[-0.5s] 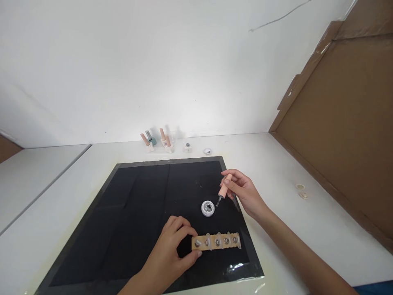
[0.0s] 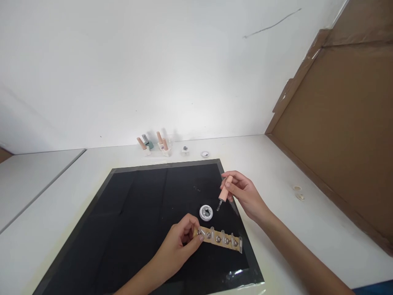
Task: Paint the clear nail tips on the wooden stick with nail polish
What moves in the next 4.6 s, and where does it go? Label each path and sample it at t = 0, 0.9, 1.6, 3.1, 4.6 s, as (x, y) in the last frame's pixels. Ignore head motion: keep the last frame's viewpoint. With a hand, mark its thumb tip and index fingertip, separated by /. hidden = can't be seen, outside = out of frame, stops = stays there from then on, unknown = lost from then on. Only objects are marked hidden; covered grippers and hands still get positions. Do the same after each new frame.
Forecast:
peach nail polish brush cap: (225, 190) (215, 208) (213, 209) (215, 209) (216, 221)
left hand: (203, 233)/(199, 236) (202, 236)/(202, 240) (202, 235)/(201, 239) (202, 236)/(202, 241) (204, 242)/(202, 248)
right hand: (224, 181)/(222, 178) (217, 208)/(215, 198) (214, 206)/(213, 202) (210, 203)/(219, 204) (209, 219)/(220, 215)

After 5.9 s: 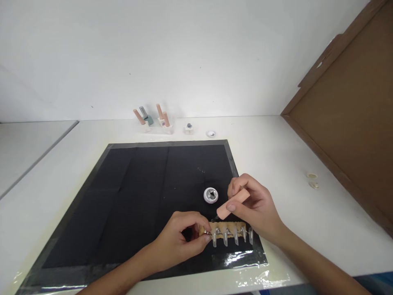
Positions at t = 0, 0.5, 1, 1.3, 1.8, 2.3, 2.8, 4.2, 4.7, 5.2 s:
wooden stick with clear nail tips: (225, 231) (225, 230) (225, 231) (224, 231) (224, 230) (223, 231) (224, 250) (217, 248) (214, 251) (214, 252)
peach nail polish brush cap: (232, 205) (231, 206) (231, 207) (228, 208) (229, 203) (231, 199) (224, 202) (222, 209) stops
left hand: (207, 236)/(209, 239) (207, 236)/(209, 238) (207, 235)/(206, 238) (208, 234)/(206, 237) (209, 232)/(206, 236) (208, 233)/(205, 233) (203, 222)/(199, 223) (205, 227)/(198, 226) (206, 231)/(199, 229) (206, 231)/(198, 228)
right hand: (225, 202)/(237, 199) (225, 205)/(237, 201) (223, 205)/(235, 202) (220, 204)/(232, 202) (220, 200)/(234, 199) (224, 191)/(234, 193) (225, 203)/(228, 193) (223, 206)/(223, 198) (219, 204)/(220, 198) (221, 203)/(220, 196)

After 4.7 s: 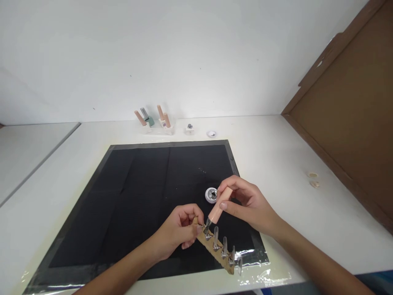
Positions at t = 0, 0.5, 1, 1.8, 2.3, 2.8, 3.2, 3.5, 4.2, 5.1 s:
wooden stick with clear nail tips: (215, 247) (215, 247) (215, 246) (225, 250) stops
peach nail polish brush cap: (219, 206) (220, 205) (223, 193) (220, 202) (223, 196) (221, 204) (224, 201) (222, 204) (227, 200) (224, 200)
left hand: (207, 227)/(200, 226) (207, 228)/(200, 226) (207, 227)/(199, 225) (200, 223)/(200, 221) (200, 223)/(198, 223) (202, 223)/(198, 222) (200, 223)/(196, 224) (201, 224)/(197, 225) (200, 224)/(197, 224) (198, 223)/(196, 223)
right hand: (219, 202)/(220, 196) (220, 201)/(220, 194) (223, 188)/(225, 184) (222, 201)/(223, 193) (225, 195)/(227, 188) (225, 203)/(226, 195) (226, 199)/(229, 193) (225, 203)/(227, 198) (228, 200)/(231, 193) (226, 198)/(230, 192)

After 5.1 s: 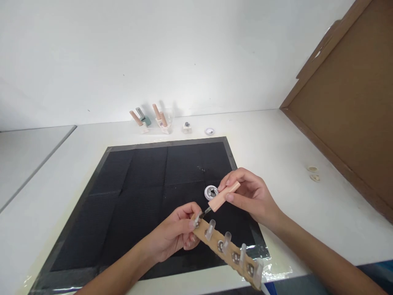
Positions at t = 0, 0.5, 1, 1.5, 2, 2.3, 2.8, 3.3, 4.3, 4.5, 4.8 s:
wooden stick with clear nail tips: (223, 249) (223, 251) (220, 243) (219, 238) (218, 238) (215, 239) (213, 243) (213, 246) (213, 246) (213, 247) (216, 248)
peach nail polish brush cap: (223, 197) (222, 196) (225, 187) (222, 196) (225, 194) (219, 196) (222, 194) (219, 202) (220, 203) (220, 202) (224, 193)
left hand: (197, 222)/(196, 222) (198, 224)/(195, 225) (201, 226)/(196, 225) (200, 230)/(195, 227) (200, 231)/(196, 227) (202, 233)/(196, 229) (201, 232)/(196, 230) (203, 232)/(197, 228) (203, 232)/(197, 228) (202, 231)/(197, 229) (200, 229)/(195, 228)
right hand: (225, 195)/(228, 189) (224, 193)/(226, 187) (225, 182)/(227, 180) (225, 192)/(227, 188) (226, 190)/(228, 185) (221, 190)/(220, 187) (220, 187)/(222, 185) (219, 195)/(219, 191) (219, 197)/(219, 193) (218, 195)/(219, 192) (224, 184)/(225, 183)

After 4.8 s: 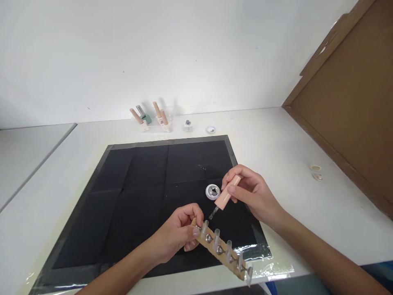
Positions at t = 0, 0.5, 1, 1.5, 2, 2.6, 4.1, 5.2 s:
wooden stick with clear nail tips: (218, 250) (231, 226) (225, 212) (220, 219) (216, 219) (213, 223) (215, 230) (214, 233)
peach nail polish brush cap: (227, 193) (233, 175) (229, 177) (224, 182) (223, 180) (233, 181) (225, 202) (223, 209)
left hand: (202, 231)/(197, 228) (202, 226)/(206, 217) (201, 226)/(203, 214) (198, 232)/(204, 226) (203, 231)/(199, 222) (205, 221)/(200, 220) (206, 227)/(200, 224) (209, 229)/(201, 226)
right hand: (226, 184)/(228, 183) (236, 165)/(236, 171) (232, 168)/(233, 174) (225, 172)/(227, 178) (225, 171)/(227, 178) (231, 175)/(235, 178) (229, 197)/(225, 186) (226, 204)/(217, 192)

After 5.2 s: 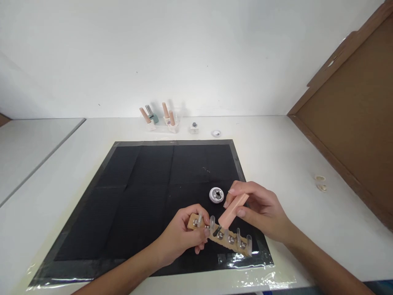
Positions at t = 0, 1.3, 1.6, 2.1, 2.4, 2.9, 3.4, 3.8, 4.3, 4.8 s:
peach nail polish brush cap: (232, 212) (229, 208) (231, 208) (228, 204) (231, 198) (226, 205) (228, 206) (229, 210) (231, 213) (234, 212)
right hand: (235, 208)/(228, 195) (230, 204)/(223, 192) (231, 204)/(224, 192) (228, 199)/(222, 188) (233, 193)/(226, 178) (229, 200)/(221, 189) (233, 203)/(226, 197) (238, 209)/(237, 215) (241, 211)/(250, 231) (242, 207)/(253, 231)

